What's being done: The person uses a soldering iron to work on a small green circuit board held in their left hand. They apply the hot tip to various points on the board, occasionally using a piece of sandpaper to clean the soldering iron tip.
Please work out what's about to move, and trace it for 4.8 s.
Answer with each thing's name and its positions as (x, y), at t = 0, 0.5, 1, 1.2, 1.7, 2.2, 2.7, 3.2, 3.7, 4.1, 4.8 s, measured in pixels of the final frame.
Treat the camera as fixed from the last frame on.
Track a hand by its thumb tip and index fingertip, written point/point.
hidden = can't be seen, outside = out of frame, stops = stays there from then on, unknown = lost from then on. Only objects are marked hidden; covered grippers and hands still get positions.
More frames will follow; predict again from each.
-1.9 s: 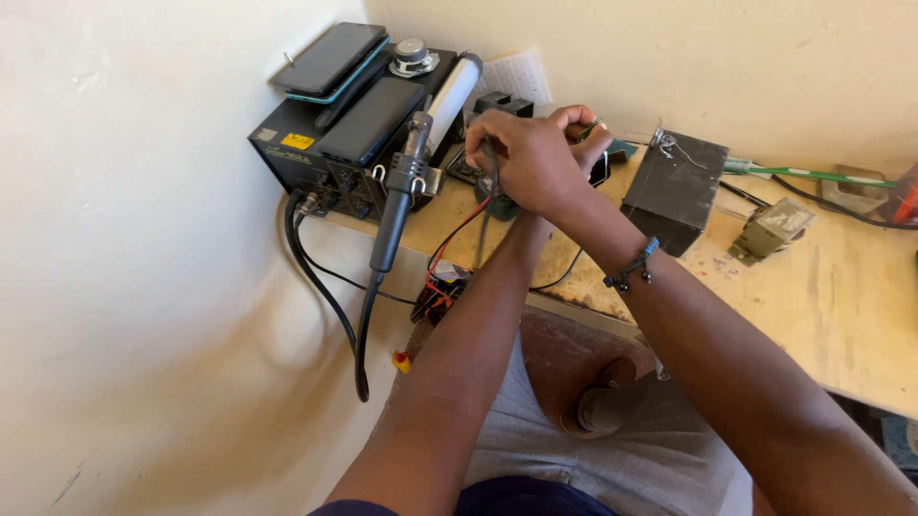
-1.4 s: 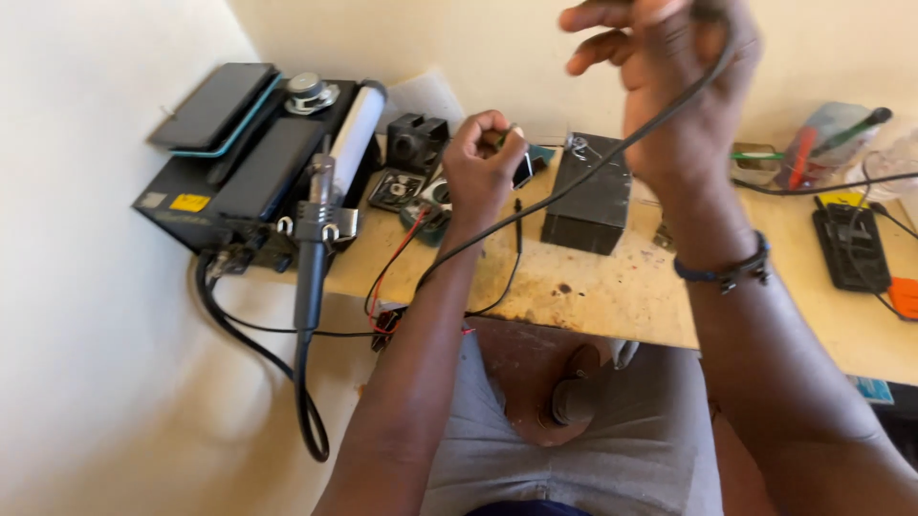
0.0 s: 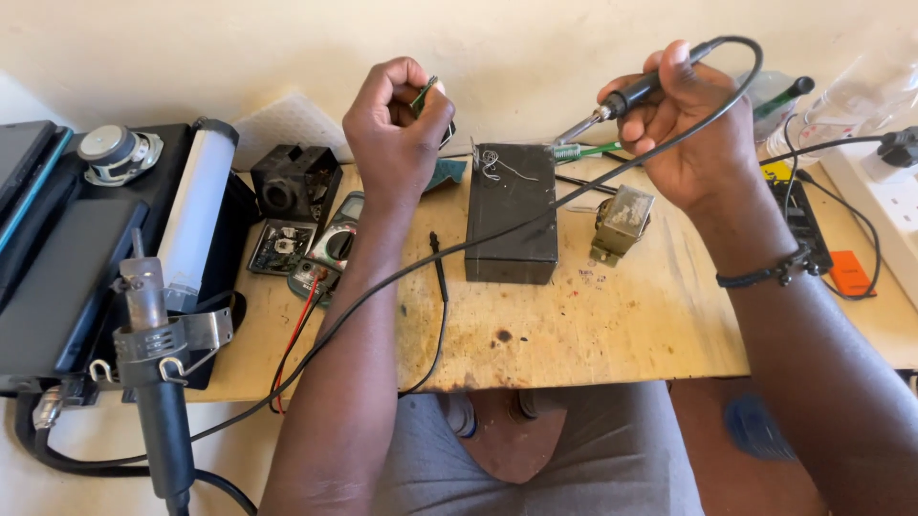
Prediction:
black soldering iron: (638, 93) (660, 97) (659, 121) (656, 121) (653, 122) (653, 76) (638, 101) (615, 126) (607, 131) stops
small green circuit board with screen: (426, 100) (440, 105) (455, 100) (454, 101) (454, 102) (458, 103) (483, 159) stops
left hand: (437, 93)/(435, 84) (451, 99)/(449, 90) (466, 93)/(462, 84) (465, 94)/(461, 86) (466, 94)/(460, 86) (469, 88)/(463, 79) (497, 131)/(492, 111) stops
right hand: (678, 42)/(651, 73) (648, 78)/(682, 72) (647, 107)/(674, 116) (643, 104)/(673, 121) (640, 105)/(668, 127) (650, 63)/(661, 68) (622, 103)/(640, 90) (594, 133)/(608, 114) (584, 141)/(600, 120) stops

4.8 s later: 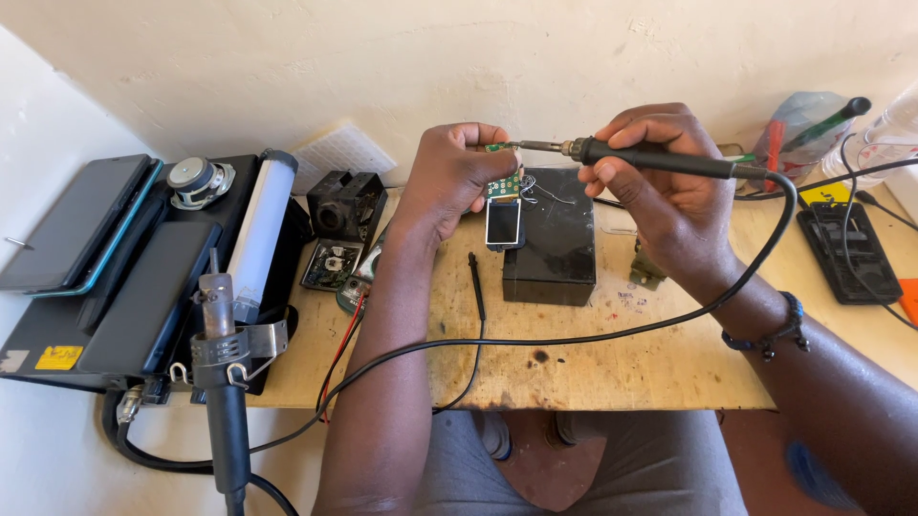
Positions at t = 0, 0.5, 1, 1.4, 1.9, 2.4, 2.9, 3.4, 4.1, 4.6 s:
black soldering iron: (628, 158) (626, 160) (625, 161) (629, 157) (623, 160) (625, 159) (618, 172) (613, 179) stops
right hand: (606, 164)/(621, 146) (603, 168)/(614, 150) (603, 169)/(615, 149) (612, 161)/(624, 145) (605, 165)/(617, 147) (606, 164)/(618, 146) (596, 177)/(604, 162) (584, 181)/(600, 165) stops

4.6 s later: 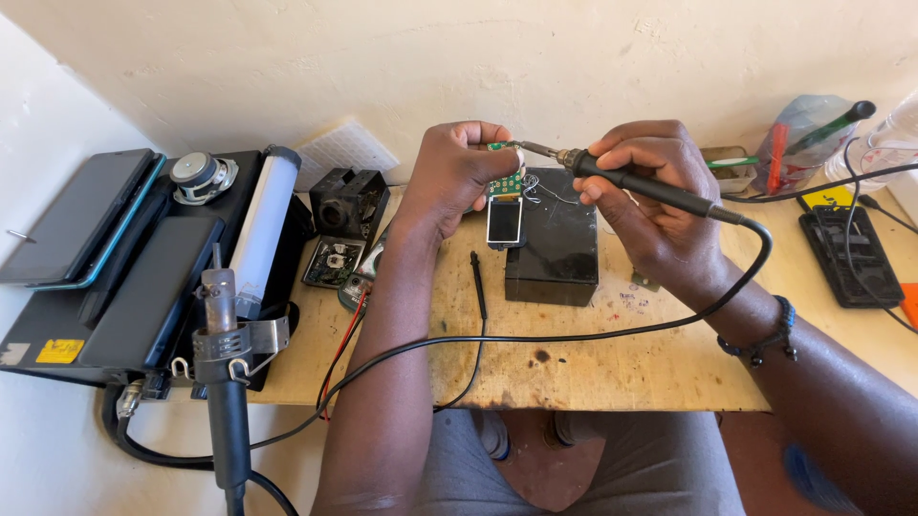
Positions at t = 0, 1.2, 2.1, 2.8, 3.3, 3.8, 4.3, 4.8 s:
black soldering iron: (617, 176) (621, 143) (666, 122) (662, 115) (662, 111) (620, 128) (590, 132) (586, 137)
small green circuit board with screen: (505, 188) (501, 183) (496, 174) (509, 130) (505, 120) (494, 91) (529, 104) (536, 114)
left hand: (518, 162)/(515, 143) (511, 158)/(508, 141) (507, 147)/(502, 130) (516, 135)/(508, 121) (511, 131)/(506, 113) (486, 116)/(472, 104) (506, 130)/(494, 117) (510, 142)/(496, 133)
right hand: (592, 181)/(605, 163) (600, 146)/(611, 135) (649, 132)/(660, 118) (646, 116)/(660, 109) (657, 107)/(668, 103) (604, 120)/(611, 121) (582, 123)/(584, 121) (581, 125)/(582, 124)

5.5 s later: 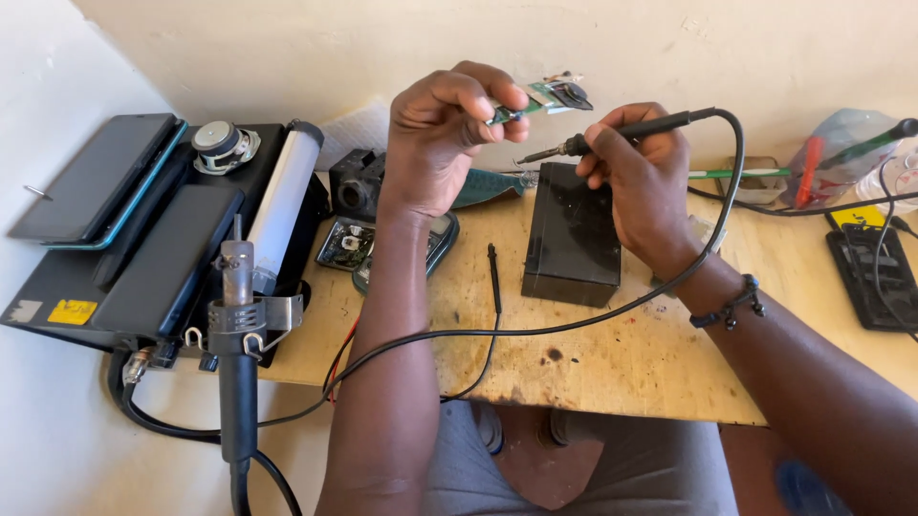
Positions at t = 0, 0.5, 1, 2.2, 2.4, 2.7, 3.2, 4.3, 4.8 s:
black soldering iron: (608, 138) (598, 140) (598, 140) (699, 114) (702, 115) (693, 118) stops
small green circuit board with screen: (539, 99) (532, 83) (533, 82) (554, 113) stops
left hand: (498, 126)/(492, 119) (496, 114)/(491, 97) (502, 116)/(497, 97) (539, 135)/(543, 122) (541, 138)/(548, 123) stops
right hand: (593, 128)/(600, 130) (582, 131)/(589, 131) (581, 131)/(588, 131) (702, 105)/(710, 107) (700, 106)/(708, 106) (698, 108)/(701, 107) (687, 110)/(691, 109) (684, 111)/(687, 113) (688, 124)/(693, 113)

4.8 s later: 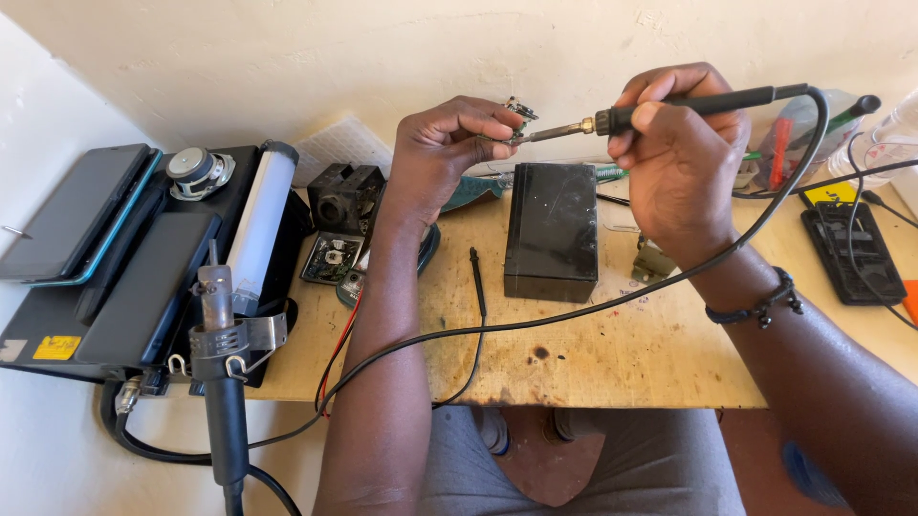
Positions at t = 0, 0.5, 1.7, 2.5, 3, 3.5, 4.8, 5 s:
black soldering iron: (644, 116) (644, 117) (601, 117) (564, 127) stops
small green circuit board with screen: (518, 120) (517, 120) (474, 138) (444, 130) (430, 103) (435, 104) (435, 112) (433, 112)
left hand: (507, 146)/(508, 134) (508, 150)/(509, 137) (463, 147)/(467, 134) (434, 166)/(423, 135) (432, 144)/(413, 125) (442, 142)/(427, 126) (456, 135)/(441, 133) (455, 137)/(441, 133)
right hand: (644, 119)/(647, 108) (646, 120)/(648, 109) (588, 118)/(591, 112) (557, 123)/(561, 116) stops

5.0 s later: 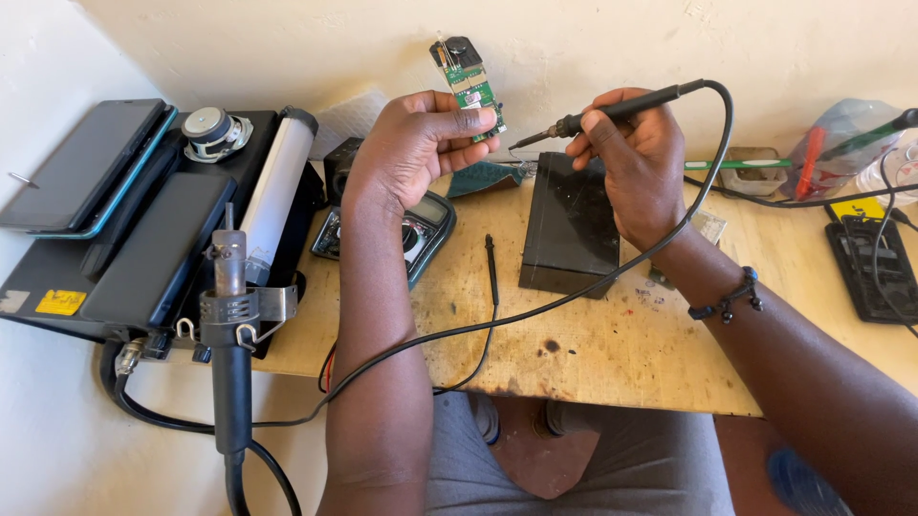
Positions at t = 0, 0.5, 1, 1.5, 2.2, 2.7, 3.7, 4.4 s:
black soldering iron: (597, 119) (658, 104) (672, 113) (676, 123) (673, 124) (669, 125) (670, 123) (676, 130)
small green circuit board with screen: (469, 89) (490, 104) (526, 122) (531, 139) stops
left hand: (490, 117)/(474, 112) (503, 131)/(487, 131) (536, 150)/(534, 149) (542, 169)/(529, 165) (541, 165)/(531, 166) (540, 167)/(527, 169) (541, 168)/(530, 165) (542, 166)/(524, 161)
right hand: (590, 114)/(596, 106) (669, 95)/(675, 96) (693, 101)/(714, 119) (694, 114)/(698, 110) (681, 121)/(687, 111) (678, 124)/(683, 110) (680, 125)/(680, 110) (664, 143)/(673, 122)

